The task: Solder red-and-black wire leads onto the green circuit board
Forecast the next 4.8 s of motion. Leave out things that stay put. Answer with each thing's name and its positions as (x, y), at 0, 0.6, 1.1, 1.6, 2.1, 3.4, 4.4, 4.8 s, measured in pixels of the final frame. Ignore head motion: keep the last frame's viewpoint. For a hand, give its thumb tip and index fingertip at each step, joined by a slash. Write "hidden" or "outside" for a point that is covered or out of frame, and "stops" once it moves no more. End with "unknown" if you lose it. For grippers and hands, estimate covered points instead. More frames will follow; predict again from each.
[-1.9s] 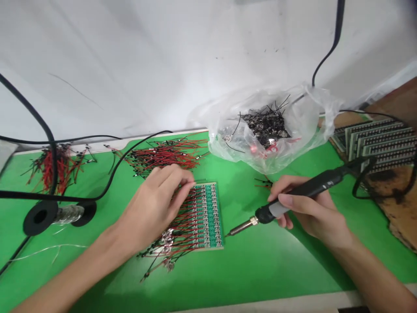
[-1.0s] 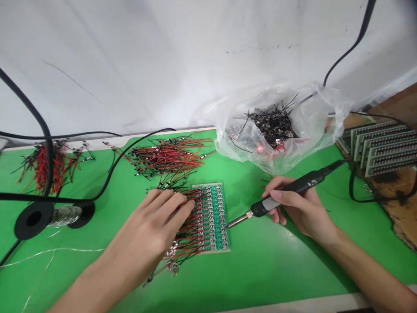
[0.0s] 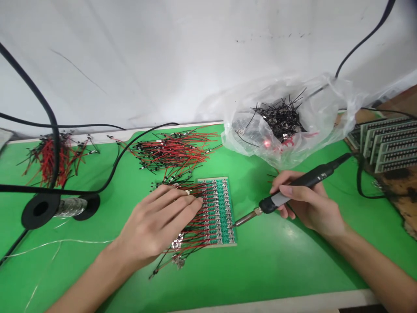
left hand: (189, 214)/(202, 204) (183, 222)/(203, 210) (187, 220)/(200, 207) (188, 219)/(200, 206) (194, 222)/(200, 216) (183, 208)/(184, 212) (188, 214)/(202, 207) (184, 218)/(203, 210)

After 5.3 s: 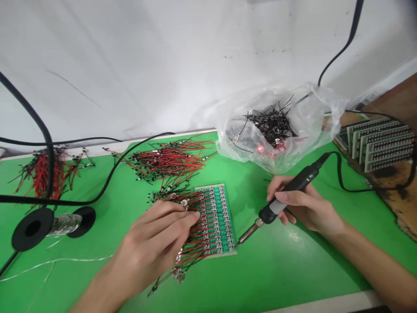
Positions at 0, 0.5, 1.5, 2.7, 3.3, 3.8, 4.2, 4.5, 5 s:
black soldering iron: (285, 197) (285, 196) (287, 192) (286, 187) (284, 191) (282, 188) stops
left hand: (187, 228)/(200, 218) (185, 233)/(199, 224) (192, 222)/(199, 218) (183, 226)/(191, 220) (189, 209)/(195, 206) (193, 206)/(197, 206) (191, 213)/(197, 210) stops
right hand: (275, 196)/(271, 201) (275, 196)/(272, 202) (276, 190)/(273, 196) (277, 184)/(274, 191) (270, 190)/(266, 197) (268, 186)/(263, 190) (267, 189)/(257, 191) stops

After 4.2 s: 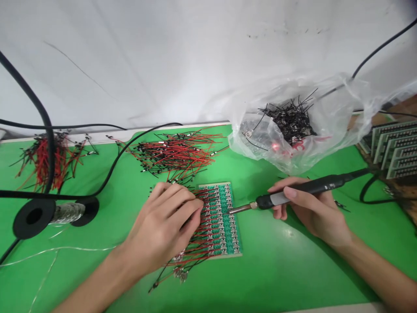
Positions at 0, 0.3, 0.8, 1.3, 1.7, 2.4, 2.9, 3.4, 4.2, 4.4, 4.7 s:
black soldering iron: (298, 191) (298, 191) (299, 193) (295, 193) (292, 191) (290, 183) stops
right hand: (283, 190)/(272, 192) (284, 191)/(272, 192) (284, 192)/(272, 194) (285, 185)/(275, 194) (281, 185)/(270, 191) (277, 178)/(266, 185) (283, 179)/(272, 181) (276, 178)/(267, 182) stops

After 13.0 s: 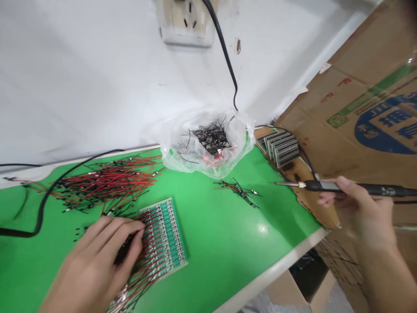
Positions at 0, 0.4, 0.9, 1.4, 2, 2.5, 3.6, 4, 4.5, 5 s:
black soldering iron: (345, 187) (241, 211) (228, 202) (222, 202) (217, 196) (214, 194) (210, 194) stops
black wire lead with metal tip: (187, 143) (187, 143) (191, 136) (197, 127) hidden hidden hidden hidden hidden hidden
left hand: (140, 238)/(144, 232) (160, 171)/(164, 163) (190, 138)/(189, 137) (198, 125)/(200, 126) (132, 238)/(148, 223) (132, 243)/(135, 222) unknown
right hand: (333, 179)/(330, 188) (232, 215)/(226, 218) (220, 201)/(216, 207) (213, 201)/(210, 209) (209, 195)/(205, 201) (208, 194)/(202, 197) stops

